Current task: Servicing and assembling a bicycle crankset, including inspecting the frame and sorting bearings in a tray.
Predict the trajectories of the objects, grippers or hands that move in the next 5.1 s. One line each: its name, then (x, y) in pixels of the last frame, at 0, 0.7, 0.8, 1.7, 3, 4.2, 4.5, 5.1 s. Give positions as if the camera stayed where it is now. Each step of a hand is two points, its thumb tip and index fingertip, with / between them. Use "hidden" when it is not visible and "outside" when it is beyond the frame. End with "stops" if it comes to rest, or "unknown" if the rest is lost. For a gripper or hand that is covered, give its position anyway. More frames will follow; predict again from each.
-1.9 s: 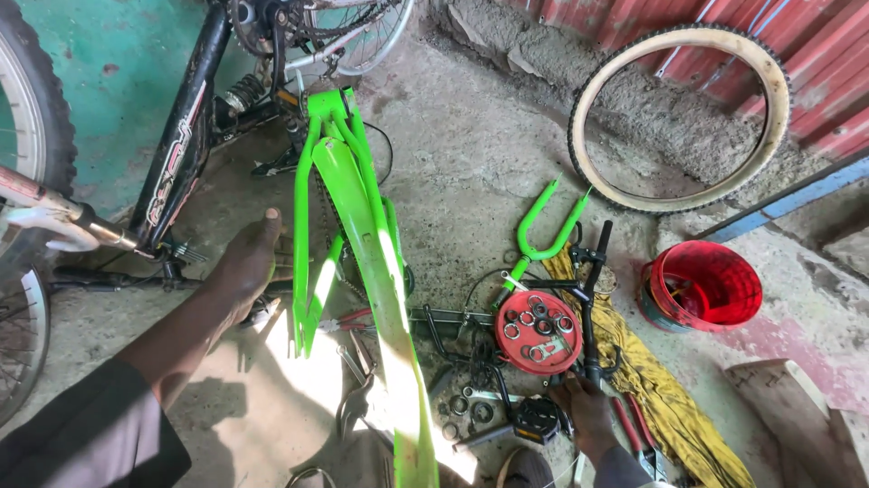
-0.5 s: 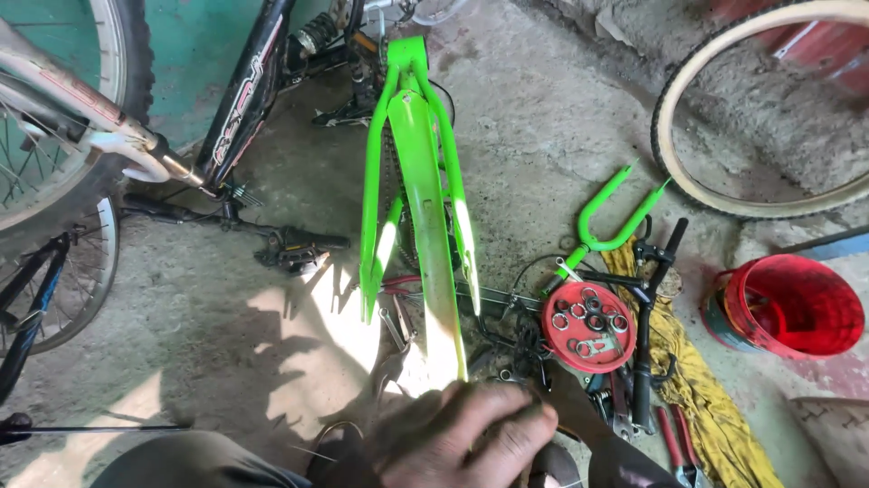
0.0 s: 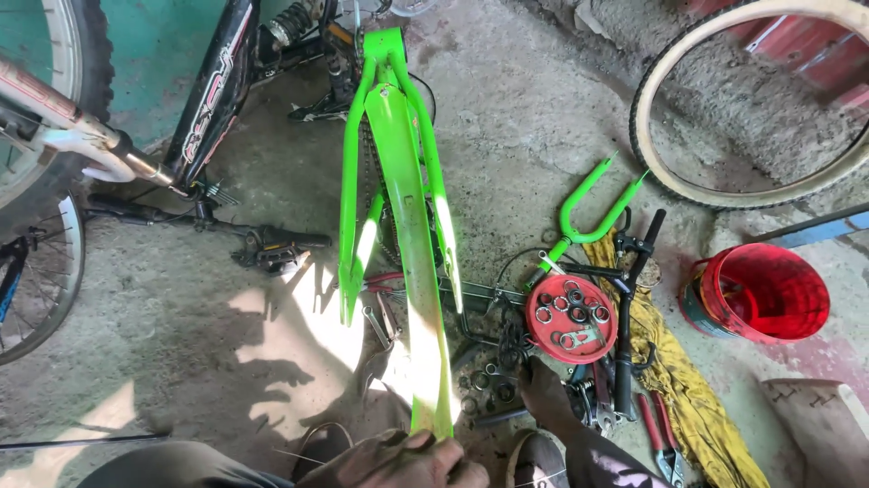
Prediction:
black one-piece crank with chainring and pedal: (509, 347) (491, 330) (485, 339) hidden (302, 309) (402, 281) (353, 287) (210, 357)
left hand: (460, 483)/(461, 476) (395, 427)/(406, 410) (433, 464)/(422, 422) (465, 403)/(441, 335) (350, 247)/(392, 252) (373, 253)/(392, 277) (356, 227)/(373, 267) (303, 243)/(338, 249)
right hand: (522, 371)/(527, 370) (534, 358)/(521, 367) (548, 340)/(531, 360) (516, 368)/(500, 322) (507, 483)/(501, 468) (673, 135)/(610, 163) (723, 101)/(545, 160) (340, 407)/(348, 212)

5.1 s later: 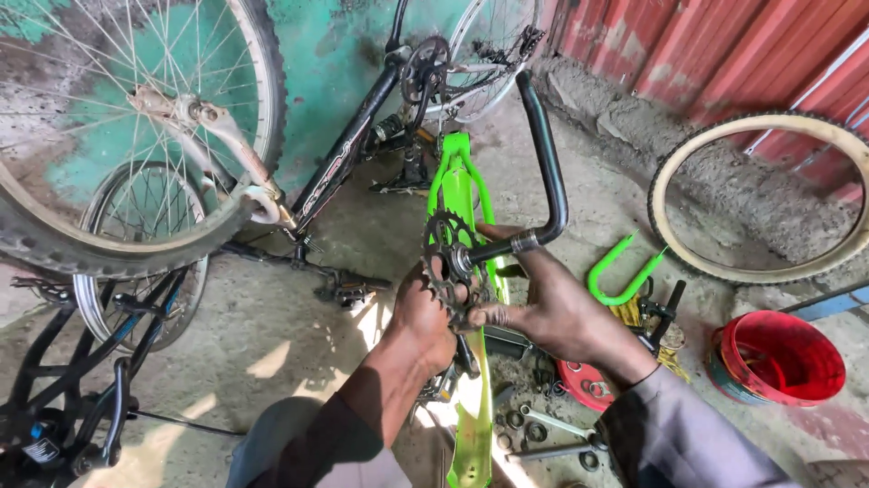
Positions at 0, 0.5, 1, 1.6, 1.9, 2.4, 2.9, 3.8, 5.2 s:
black one-piece crank with chainring and pedal: (459, 262) (512, 239) (595, 304) (514, 378) (506, 368) (527, 381) (512, 379) stops
small metal bearing ring: hidden hidden hidden hidden hidden hidden hidden (601, 210) (530, 213)
left hand: (439, 253)/(462, 257) (457, 239)/(502, 224) (555, 313)/(569, 309) (503, 391)/(493, 390) (519, 389)/(497, 376) (564, 389)/(563, 378) (551, 389)/(547, 384) (564, 242)/(577, 257) (516, 214)/(519, 214)
right hand: (477, 325)/(482, 229) (498, 307)/(531, 210) (609, 347)/(617, 295) (610, 318)/(619, 308) (608, 316)/(610, 301) (597, 379)/(594, 384) (584, 367)/(581, 365) (605, 205)/(602, 213) (542, 215)/(547, 217)

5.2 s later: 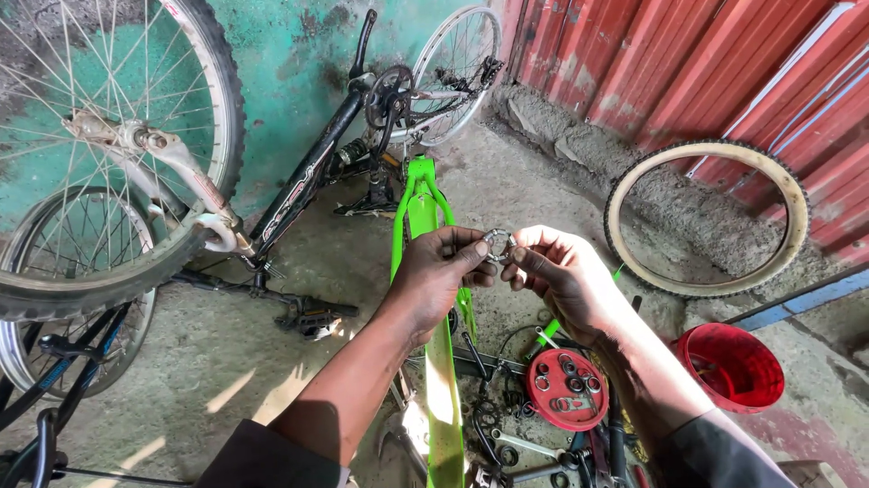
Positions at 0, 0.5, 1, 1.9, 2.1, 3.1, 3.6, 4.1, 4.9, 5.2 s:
small metal bearing ring: (498, 245) (500, 243) (489, 253) (494, 247) (493, 249) (496, 257) (488, 243) (486, 247) (480, 252) (478, 250)
left hand: (485, 246)/(487, 245) (484, 240)/(487, 243) (480, 257)/(480, 259) (481, 246)/(482, 239) (496, 264)/(493, 240) (496, 259)/(491, 238) (485, 247)/(482, 240) (476, 248)/(475, 244) (486, 251)/(486, 248) (484, 252)/(482, 248)
right hand: (510, 247)/(514, 249) (512, 245)/(508, 251) (494, 266)/(496, 269) (497, 263)/(504, 261) (490, 274)/(500, 264) (491, 265)/(501, 264) (494, 266)/(509, 254) (500, 253)/(503, 241) (492, 262)/(499, 240) (497, 261)/(501, 243)

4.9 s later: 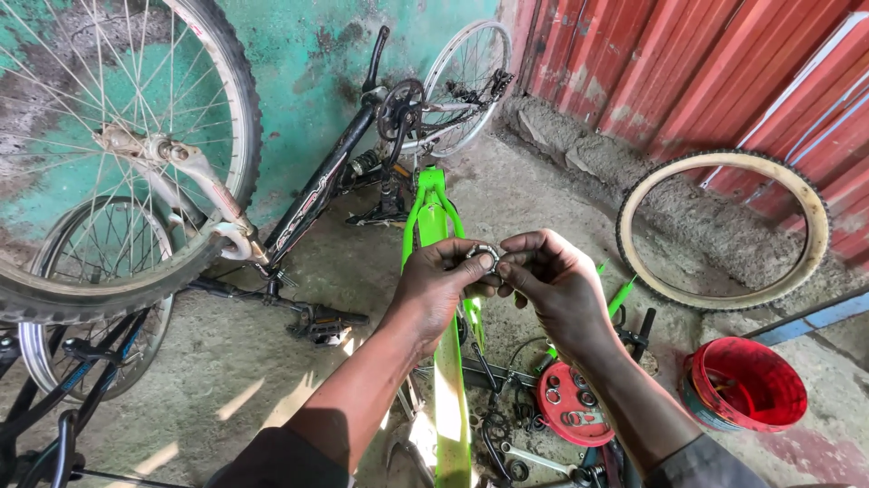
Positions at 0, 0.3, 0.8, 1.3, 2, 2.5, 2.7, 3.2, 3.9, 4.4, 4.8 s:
small metal bearing ring: (483, 259) (482, 257) (482, 258) (485, 255) (533, 206) (529, 214) (529, 216) (526, 219) (526, 218) (522, 221) (522, 231)
left hand: (490, 258)/(490, 255) (487, 259)/(486, 255) (488, 257)/(487, 256) (491, 251)/(488, 245) (518, 220)/(515, 197) (517, 224)/(515, 202) (516, 225)/(515, 203) (512, 226)/(511, 206) (511, 229)/(511, 207) (511, 229)/(512, 208) (511, 227)/(515, 220)
right hand: (495, 268)/(503, 247) (500, 267)/(505, 249) (558, 229)/(550, 211) (519, 250)/(517, 228) (534, 221)/(557, 194) (533, 229)/(555, 208) (532, 229)/(554, 213) (529, 231)/(554, 218) (528, 234)/(555, 229) (534, 224)/(535, 220) (531, 229)/(534, 237)

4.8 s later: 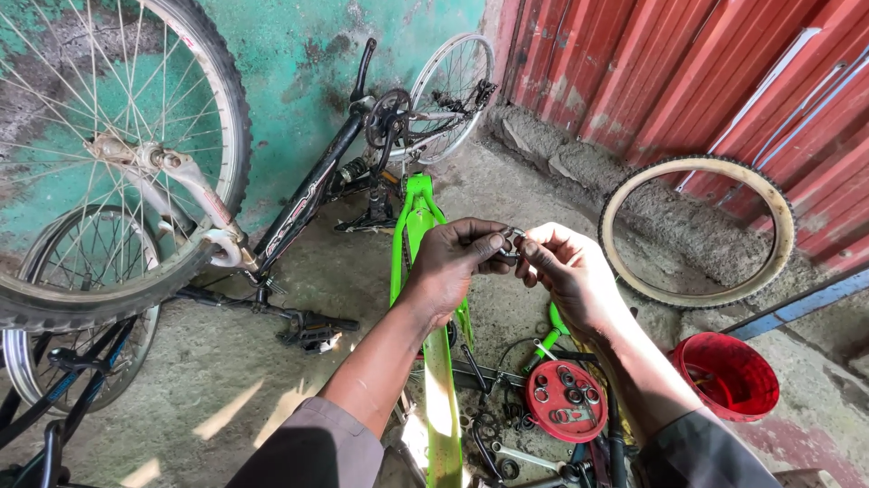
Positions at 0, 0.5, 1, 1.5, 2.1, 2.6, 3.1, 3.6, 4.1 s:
small metal bearing ring: (511, 243) (510, 239) (510, 252) (507, 253) (507, 250) (514, 262) (521, 262) (512, 251) (509, 273)
left hand: (499, 240)/(504, 233) (499, 237)/(503, 231) (508, 250)/(510, 239) (502, 242)/(505, 238) (495, 244)/(498, 243) (503, 258)/(509, 261) (512, 260)/(514, 259) (503, 253)/(512, 251) (500, 266)/(506, 268)
right hand: (519, 241)/(522, 249) (518, 239)/(517, 242) (511, 249)/(515, 256) (511, 256)/(511, 253) (514, 252)/(514, 255) (522, 248)/(519, 248) (527, 251)/(525, 250) (535, 251)/(524, 253) (517, 270)/(522, 281)

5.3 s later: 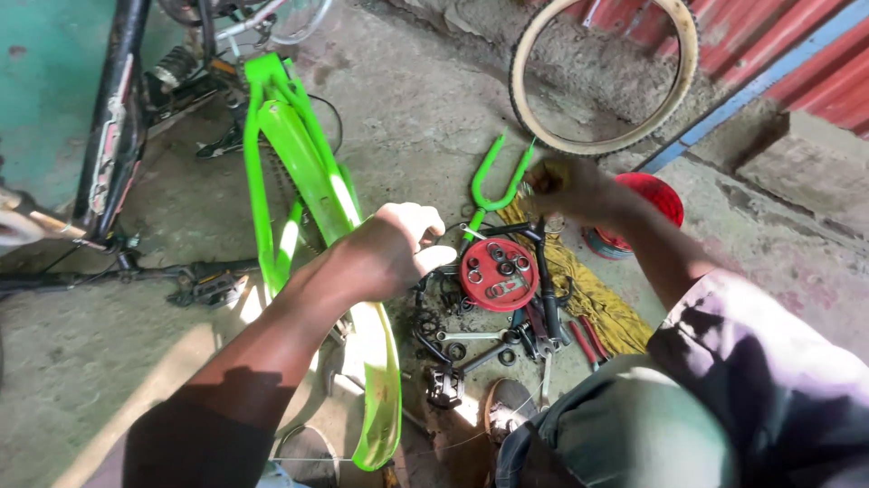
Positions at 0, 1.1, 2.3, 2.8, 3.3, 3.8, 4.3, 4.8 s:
small metal bearing ring: (525, 191) (483, 320) stops
bright green bicycle frame with mudguard: (320, 197) (320, 197) (320, 197) (318, 198) (326, 203) (307, 207) stops
left hand: (452, 249)/(440, 239) (459, 321)/(445, 303) (266, 146)/(248, 161) (260, 172)/(251, 189) (282, 193)/(286, 198) (261, 198)/(260, 204) (259, 188)/(232, 193) (240, 239)/(232, 214)
right hand: (529, 204)/(531, 191) (521, 324)/(519, 322) (416, 195)/(403, 185) (336, 207)/(347, 216) (342, 196)/(355, 214) (329, 241)/(343, 232) (321, 258)/(337, 235) (322, 244)/(335, 231)

